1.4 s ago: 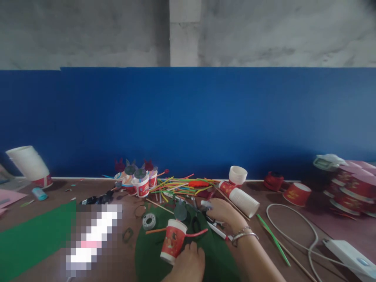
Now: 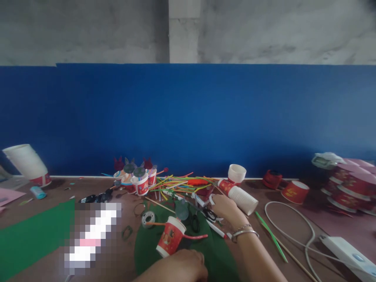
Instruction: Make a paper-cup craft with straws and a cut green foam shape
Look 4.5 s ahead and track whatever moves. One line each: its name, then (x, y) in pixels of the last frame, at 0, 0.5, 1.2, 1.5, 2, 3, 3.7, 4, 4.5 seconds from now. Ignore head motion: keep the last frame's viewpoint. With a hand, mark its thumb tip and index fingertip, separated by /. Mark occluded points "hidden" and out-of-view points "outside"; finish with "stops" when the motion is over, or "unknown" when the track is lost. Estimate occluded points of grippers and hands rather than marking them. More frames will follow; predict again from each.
small white piece of tape: (211, 200) (188, 192) (183, 196) (182, 196) (179, 199) (185, 195) (178, 197) (178, 197) hidden
left hand: outside (177, 203)/(187, 201) (181, 206)/(187, 199) (180, 203)/(183, 206) (176, 199)/(177, 203) (175, 198)/(179, 191) (175, 198)/(179, 187) (176, 200)/(180, 188) (176, 200)/(181, 191)
right hand: (215, 205)/(212, 205) (189, 198)/(186, 202) (187, 202)/(187, 211) (187, 203)/(183, 211) (185, 198)/(189, 211) (186, 193)/(188, 199) (178, 199)/(180, 205) (177, 198)/(181, 205) (177, 200)/(178, 202)

